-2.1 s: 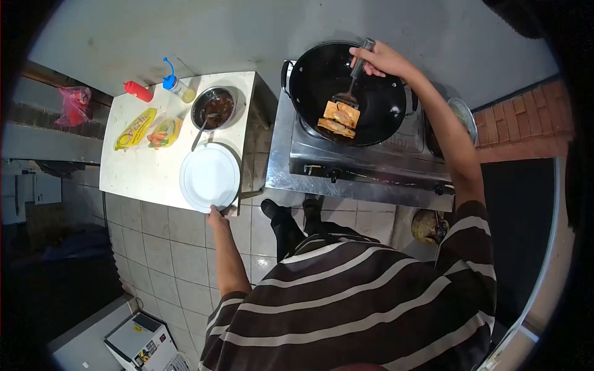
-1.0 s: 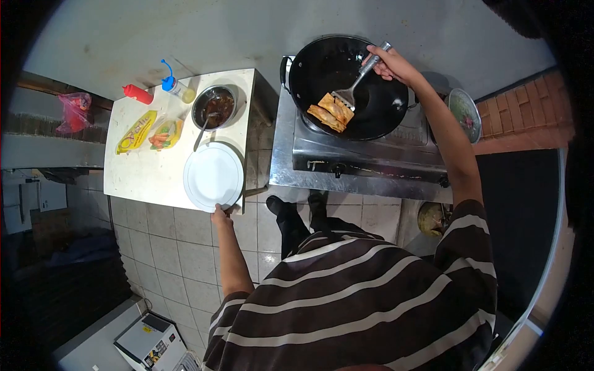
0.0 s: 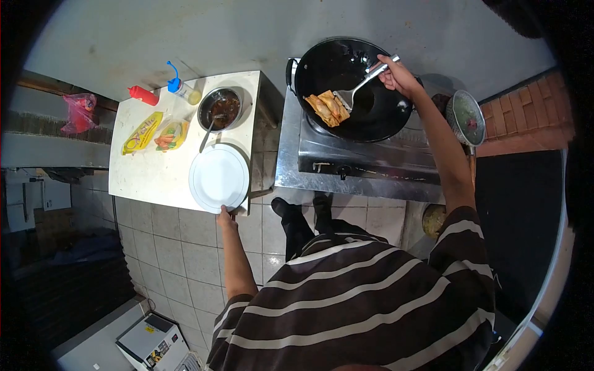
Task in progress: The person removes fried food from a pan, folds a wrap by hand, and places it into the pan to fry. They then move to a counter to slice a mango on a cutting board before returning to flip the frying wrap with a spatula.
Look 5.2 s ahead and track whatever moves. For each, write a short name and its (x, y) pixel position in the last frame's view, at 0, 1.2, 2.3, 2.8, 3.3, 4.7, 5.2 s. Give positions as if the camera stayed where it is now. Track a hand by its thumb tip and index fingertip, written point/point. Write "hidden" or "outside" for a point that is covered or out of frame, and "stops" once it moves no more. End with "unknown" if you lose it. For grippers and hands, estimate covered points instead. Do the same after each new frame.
slotted metal spatula: (362, 84) (346, 86) (221, 166) (193, 171) (209, 121) (228, 133) (228, 133)
narrow golden fried wrap: (320, 110) (298, 92) (209, 174) stops
wide golden fried wrap: (334, 106) (313, 95) (219, 175) (223, 180) stops
left hand: (223, 205)/(224, 206) (198, 210)/(205, 210) (184, 198)/(199, 198) (185, 202)/(193, 204) (181, 209)/(178, 206) (256, 224)/(266, 220) outside/(373, 369)
right hand: (380, 56)/(373, 71) (396, 62)/(378, 73) (236, 148)/(236, 158) (197, 165)/(206, 164) (238, 107)/(233, 112) (283, 245)/(286, 237) (370, 336)/(378, 334)

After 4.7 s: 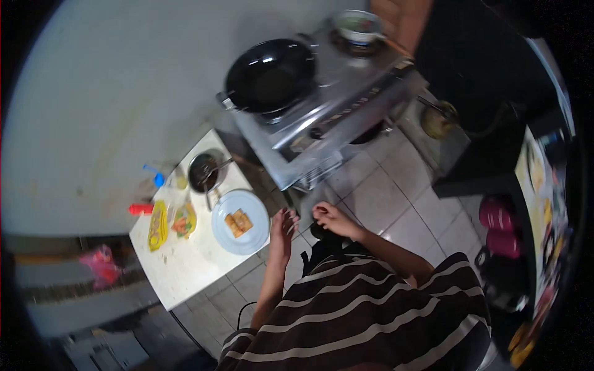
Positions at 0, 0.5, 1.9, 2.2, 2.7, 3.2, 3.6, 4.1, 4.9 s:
left hand: (279, 214)/(287, 209) (484, 274)/(489, 250) (553, 212)/(550, 214) (553, 213)/(551, 215) (558, 215)/(557, 220) (549, 190)/(548, 190) (533, 162)/(530, 155) (534, 152)/(532, 148) (539, 156)/(535, 153)
right hand: (315, 216)/(314, 212) (464, 238)/(469, 232) (555, 233)/(555, 230) (557, 231)/(556, 228) (555, 221)/(558, 214) (555, 219)/(556, 216) (553, 212)/(553, 208) (542, 166)/(541, 161) (540, 163)/(539, 160)

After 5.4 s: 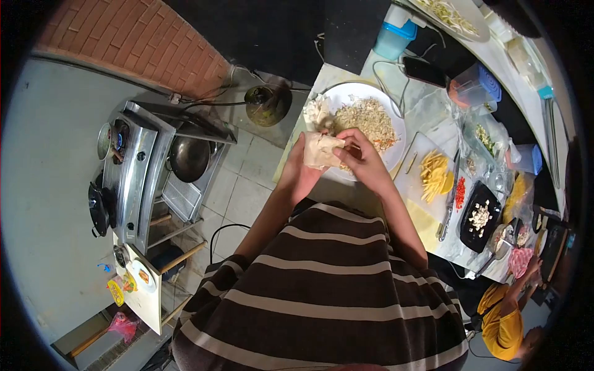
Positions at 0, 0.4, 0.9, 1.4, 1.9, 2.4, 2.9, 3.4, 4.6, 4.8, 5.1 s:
pale folded square wrap: (322, 150) (311, 172) (295, 216) (226, 279) (184, 289) (152, 252) (131, 227) (112, 229) (104, 204) stops
left hand: (302, 134)/(329, 130) (288, 161)/(318, 154) (261, 230)/(287, 209) (201, 295)/(209, 281) (165, 302)/(169, 292) (131, 263)/(136, 252) (110, 235)/(116, 225) (95, 239)/(101, 230) (123, 248)/(126, 246) (127, 237)/(131, 239) (129, 230)/(131, 233)
right hand: (336, 152)/(339, 139) (352, 177)/(350, 169) (333, 212)/(327, 209) (220, 277)/(219, 274) (166, 291)/(171, 292) (133, 253)/(139, 254) (114, 227)/(119, 226) (97, 230)/(101, 230) (91, 205)/(90, 203) (73, 220)/(73, 219) (84, 214)/(85, 212)

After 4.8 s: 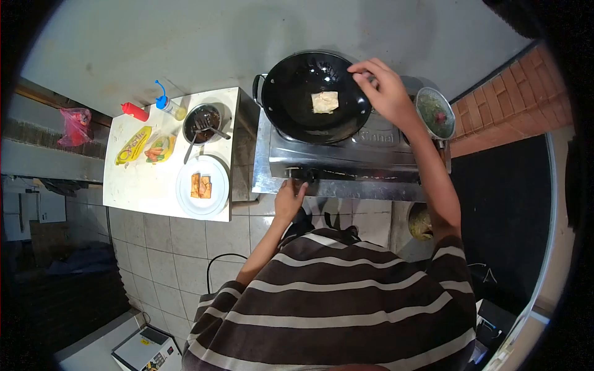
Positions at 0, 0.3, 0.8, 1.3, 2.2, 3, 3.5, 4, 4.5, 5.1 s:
black stove knob: (311, 175) (311, 173) (314, 173) (298, 172) (312, 174) stops
left hand: (306, 185)/(298, 186) (317, 183)/(309, 182) (319, 175)/(312, 172) (298, 171)/(304, 173) (317, 176)/(312, 180) (311, 174)/(310, 180) (345, 211)/(344, 213) (221, 220)/(231, 215) (154, 224)/(162, 223) (148, 219)/(157, 218)
right hand: (360, 76)/(356, 72) (424, 168)/(418, 163) (408, 225)/(404, 222) (408, 240)/(405, 239) (400, 243)/(397, 243) (400, 245)/(397, 244) (397, 240)/(401, 224) (256, 217)/(256, 201) (214, 137)/(223, 140) (230, 126)/(227, 129)

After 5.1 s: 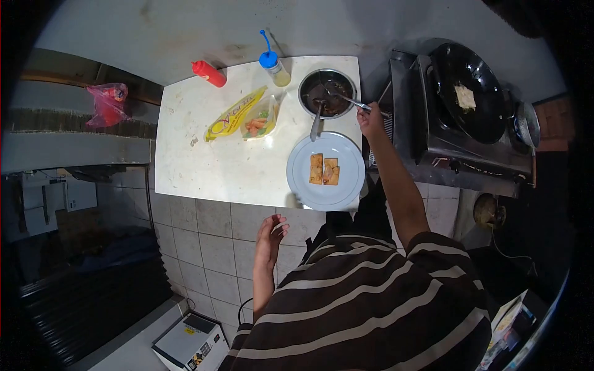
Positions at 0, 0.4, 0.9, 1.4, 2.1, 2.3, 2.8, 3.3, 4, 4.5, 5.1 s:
slotted metal spatula: (345, 98) (346, 97) (347, 101) (348, 106) (376, 106) (471, 99) (528, 113) (524, 112) (513, 97) (511, 90) (508, 92)
left hand: (271, 219)/(279, 216) (266, 214)/(275, 211) (251, 202)/(261, 199) (271, 202)/(281, 202) (437, 336)/(449, 327) (498, 349)/(495, 356) unknown
right hand: (370, 101)/(364, 104) (372, 106)/(365, 110) (370, 106)/(362, 110) (372, 107)/(364, 112) (406, 101)/(400, 106) (490, 104)/(485, 102) (533, 120)/(533, 119) (529, 115)/(528, 113) (512, 85)/(512, 89) (513, 79)/(515, 84) (509, 78)/(513, 87)

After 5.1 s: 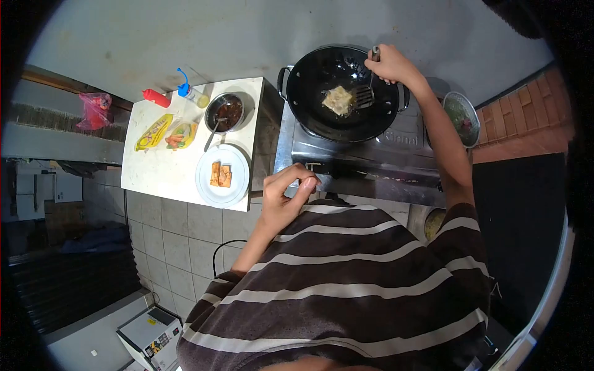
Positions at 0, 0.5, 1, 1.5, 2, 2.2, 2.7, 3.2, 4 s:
slotted metal spatula: (370, 79) (371, 81) (370, 86) (376, 88) (365, 86) (373, 81) (382, 87) (379, 86) (376, 92)
left hand: (315, 179)/(314, 182) (308, 181)/(309, 186) (302, 181)/(305, 187) (300, 178)/(302, 186) (294, 180)/(298, 187) (295, 181)/(299, 188) (297, 185)/(301, 192) (296, 186)/(300, 194) (292, 188)/(296, 194)
right hand: (368, 62)/(379, 71) (370, 63)/(379, 70) (369, 67)/(378, 74) (375, 67)/(383, 75) (369, 74)/(374, 79) (377, 72)/(380, 74) (383, 74)/(390, 80) (380, 72)/(390, 80) (381, 72)/(388, 84)

